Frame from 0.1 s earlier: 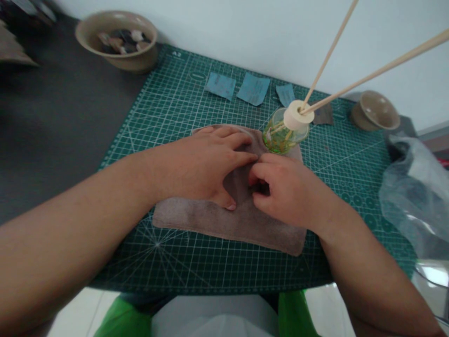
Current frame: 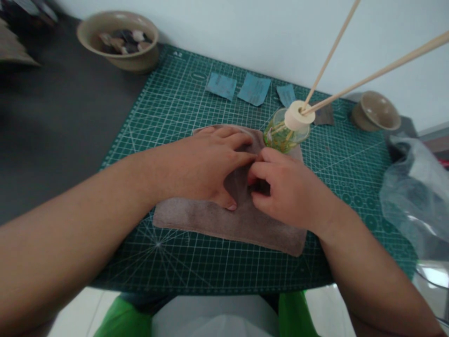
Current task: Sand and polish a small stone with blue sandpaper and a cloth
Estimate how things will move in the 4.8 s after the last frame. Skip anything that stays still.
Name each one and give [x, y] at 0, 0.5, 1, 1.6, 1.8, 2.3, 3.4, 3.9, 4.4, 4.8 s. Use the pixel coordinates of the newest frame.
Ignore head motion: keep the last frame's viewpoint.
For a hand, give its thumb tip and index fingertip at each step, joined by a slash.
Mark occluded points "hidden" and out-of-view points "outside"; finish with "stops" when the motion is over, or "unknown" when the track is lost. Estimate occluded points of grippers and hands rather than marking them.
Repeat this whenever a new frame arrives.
small dark brown stone: [257, 186] [253, 185] [253, 184] [254, 177] [254, 181] [261, 179] [271, 184] [265, 171] [278, 171] [258, 190]
right hand: [257, 186]/[252, 190] [252, 186]/[244, 187] [255, 185]/[249, 188] [252, 181]/[249, 178] [251, 180]/[247, 183] [261, 181]/[257, 185] [269, 186]/[264, 192] [263, 182]/[264, 172] [276, 176]/[274, 176] [257, 192]/[257, 199]

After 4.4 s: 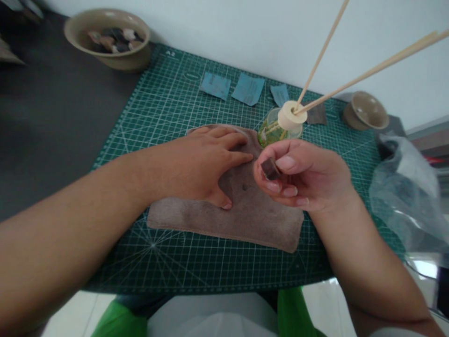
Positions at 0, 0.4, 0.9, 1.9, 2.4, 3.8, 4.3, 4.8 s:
small dark brown stone: [270, 169] [254, 189] [254, 182] [257, 179] [253, 177] [257, 164] [261, 157] [251, 150]
left hand: [230, 203]/[257, 162] [228, 204]/[255, 160] [227, 204]/[254, 161] [229, 203]/[254, 161] [229, 202]/[252, 162] [230, 203]/[256, 159] [247, 180]/[256, 154] [252, 157]/[246, 157]
right hand: [268, 174]/[267, 175] [252, 191]/[253, 197] [254, 181]/[250, 186] [259, 182]/[254, 182] [252, 179]/[247, 179] [254, 167]/[252, 164] [257, 158]/[255, 149] [249, 159]/[247, 144]

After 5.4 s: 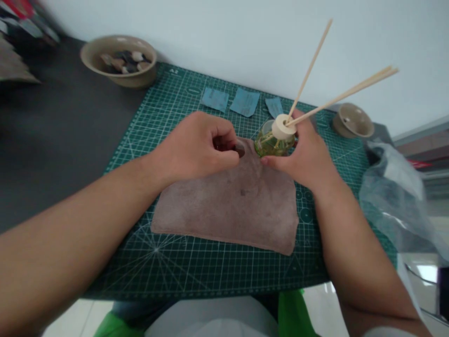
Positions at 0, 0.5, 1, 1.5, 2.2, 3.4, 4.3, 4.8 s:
small dark brown stone: [239, 149] [240, 155] [241, 155] [243, 156] [240, 159] [253, 163] [249, 170] [258, 157]
brown polishing cloth: [229, 195] [229, 195] [229, 195] [229, 195] [227, 199] [244, 204] [247, 205] [248, 193]
glass reed diffuser bottle with sticks: [275, 139] [292, 141] [312, 143] [336, 146] stops
left hand: [231, 153]/[229, 157] [235, 159]/[233, 162] [236, 160]/[234, 161] [237, 160]/[235, 161] [242, 165]/[234, 166] [252, 171]/[251, 172] [254, 172]/[245, 180] [258, 166]/[255, 166]

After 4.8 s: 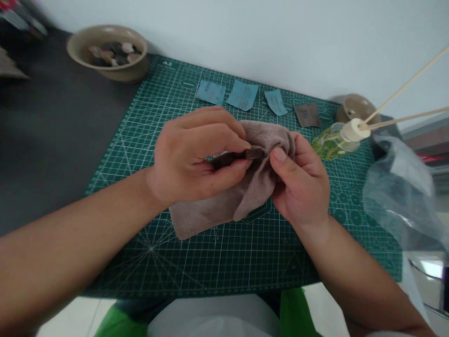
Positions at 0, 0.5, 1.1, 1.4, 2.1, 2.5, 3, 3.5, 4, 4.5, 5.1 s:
small dark brown stone: [253, 154] [243, 164] [250, 166] [256, 167] [246, 161] [250, 167] [257, 159] [255, 157] [253, 156] [259, 163] [256, 163]
brown polishing cloth: [243, 192] [245, 195] [249, 196] [251, 199] [248, 192] [249, 191] [254, 189] stops
left hand: [252, 163]/[249, 163] [254, 166]/[241, 173] [261, 177]/[255, 180] [263, 178]/[262, 175] [252, 163]/[247, 169] [259, 175]/[255, 174] [262, 169]/[270, 162] [256, 163]/[257, 172] [255, 164]/[266, 154] [257, 171]/[271, 161] [257, 171]/[267, 164]
right hand: [272, 150]/[272, 157] [244, 166]/[261, 169] [255, 166]/[274, 172] [263, 159]/[280, 173] [252, 167]/[262, 170] [254, 169]/[272, 168] [274, 150]/[280, 161] [253, 170]/[269, 176] [272, 158]/[279, 171] [264, 158]/[281, 171] [258, 167]/[278, 176]

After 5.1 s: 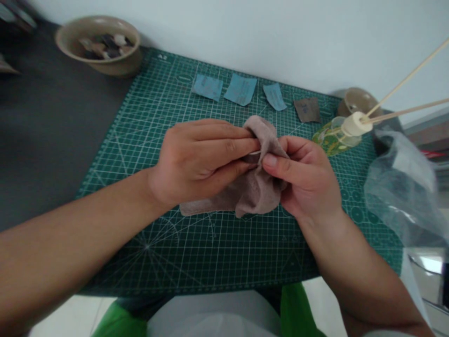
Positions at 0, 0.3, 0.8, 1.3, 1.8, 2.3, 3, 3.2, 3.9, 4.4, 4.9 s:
brown polishing cloth: [250, 183] [252, 182] [250, 185] [253, 184] [253, 184] [256, 181] [261, 186] [257, 183] [258, 181] [256, 181] [253, 185]
left hand: [253, 165]/[263, 159] [250, 161]/[267, 148] [254, 167]/[265, 162] [254, 166]/[263, 154] [257, 169]/[268, 154] [250, 160]/[268, 149] [256, 165]/[269, 149] [251, 164]/[255, 161] [253, 165]/[271, 156] [252, 164]/[268, 156] [251, 166]/[255, 169]
right hand: [254, 161]/[275, 171] [270, 148]/[279, 163] [256, 155]/[276, 170] [260, 149]/[279, 167] [264, 141]/[282, 165] [278, 144]/[288, 171] [252, 158]/[280, 172] [251, 156]/[275, 171] [272, 154]/[295, 171] [270, 154]/[288, 173] [256, 160]/[275, 174]

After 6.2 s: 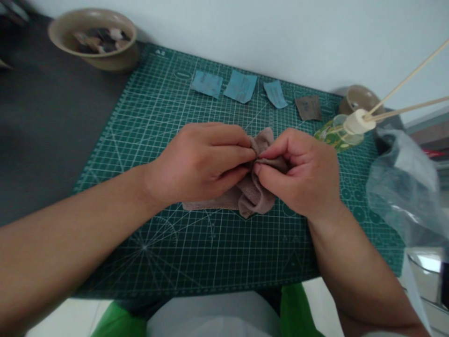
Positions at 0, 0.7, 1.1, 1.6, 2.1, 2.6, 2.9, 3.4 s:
left hand: [252, 165]/[252, 168] [257, 169]/[255, 167] [255, 170]/[258, 169] [250, 163]/[254, 170] [256, 158]/[253, 163] [258, 171]/[263, 161] [257, 168]/[261, 160] [257, 165]/[257, 158]
right hand: [259, 165]/[262, 167] [264, 164]/[274, 175] [268, 153]/[278, 163] [262, 155]/[272, 162] [264, 168]/[271, 179] [270, 161]/[284, 167] [271, 164]/[284, 169] [284, 155]/[296, 162]

